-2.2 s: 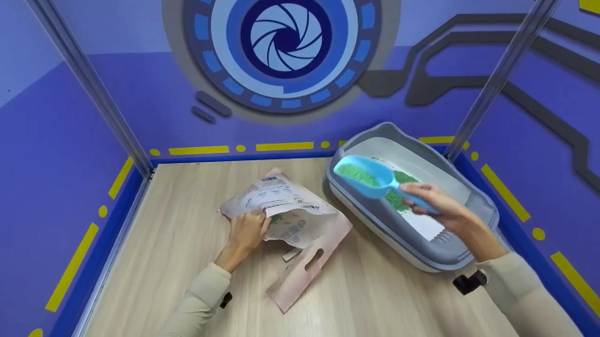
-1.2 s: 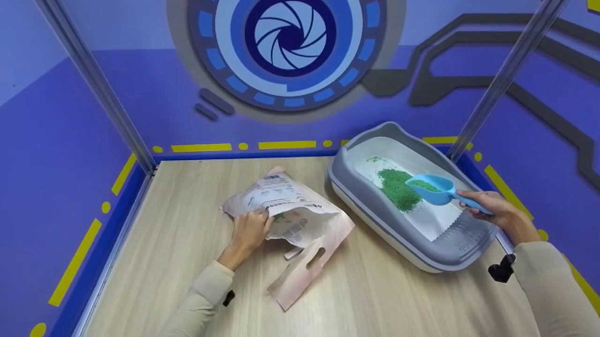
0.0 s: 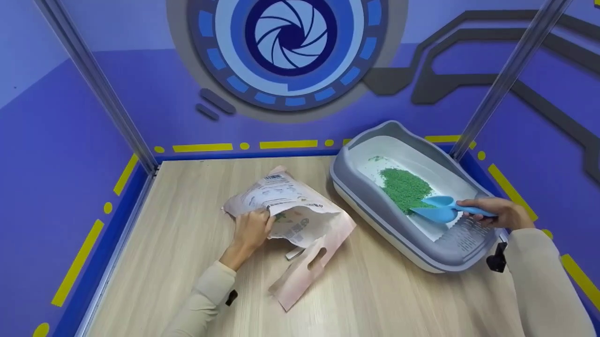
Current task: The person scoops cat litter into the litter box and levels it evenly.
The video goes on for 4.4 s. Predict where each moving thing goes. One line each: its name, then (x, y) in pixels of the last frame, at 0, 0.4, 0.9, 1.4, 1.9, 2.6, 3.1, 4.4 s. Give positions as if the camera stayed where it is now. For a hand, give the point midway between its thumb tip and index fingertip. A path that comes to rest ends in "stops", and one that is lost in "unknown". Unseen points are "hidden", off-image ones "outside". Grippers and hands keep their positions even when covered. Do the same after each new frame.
blue plastic scoop: (444, 209) (449, 206) (452, 195) (455, 186) (409, 171) (359, 216) (338, 236) (295, 216)
right hand: (464, 212) (467, 210) (466, 203) (463, 194) (429, 180) (390, 223) (364, 239) (304, 215)

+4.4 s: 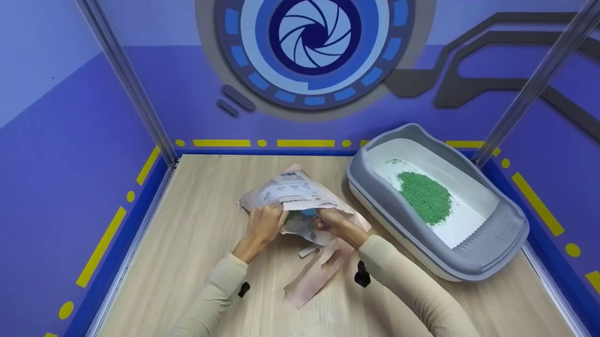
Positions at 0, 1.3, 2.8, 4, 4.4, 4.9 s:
blue plastic scoop: (310, 214) (317, 223) (329, 232) (413, 176) (420, 158) (413, 153)
right hand: (319, 215) (312, 218) (351, 247) (445, 193) (442, 172) (430, 162)

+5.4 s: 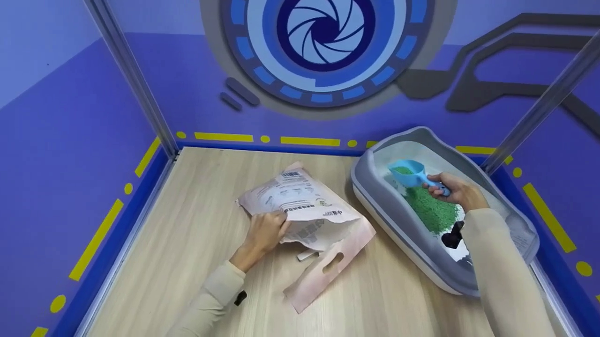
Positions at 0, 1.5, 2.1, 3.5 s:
blue plastic scoop: (413, 176) (440, 188) (446, 185) (320, 218)
left hand: (288, 227) (289, 227) (288, 224) (285, 207)
right hand: (427, 182) (448, 200) (456, 197) (337, 225)

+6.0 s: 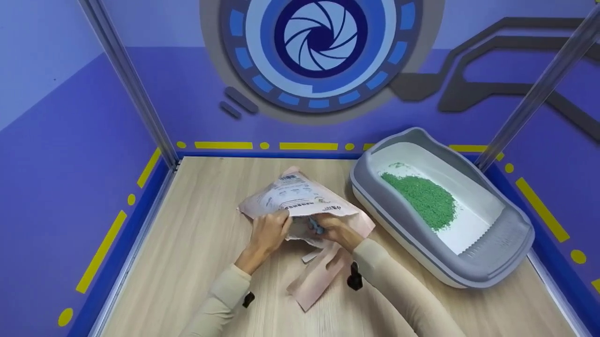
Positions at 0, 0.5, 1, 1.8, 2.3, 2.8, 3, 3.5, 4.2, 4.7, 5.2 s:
blue plastic scoop: hidden (317, 223) (328, 233) (379, 227) (461, 193) (468, 194) (453, 184) (427, 176) (420, 174) (428, 173) (436, 169)

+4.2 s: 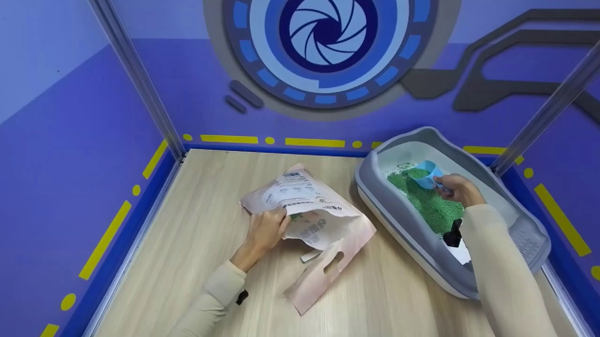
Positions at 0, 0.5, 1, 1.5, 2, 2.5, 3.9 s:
blue plastic scoop: (428, 176) (437, 175) (445, 171) (453, 167) (447, 151) (413, 167) (401, 191)
left hand: (287, 223) (288, 224) (287, 223) (288, 226) (289, 228) (288, 235) (287, 253)

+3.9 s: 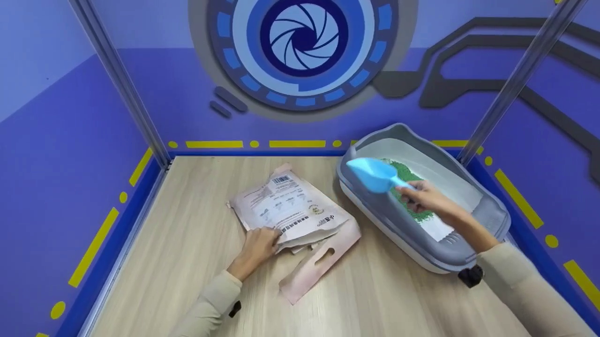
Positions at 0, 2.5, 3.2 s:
blue plastic scoop: (379, 177) hidden (421, 193)
left hand: (278, 245) (280, 257) (279, 257)

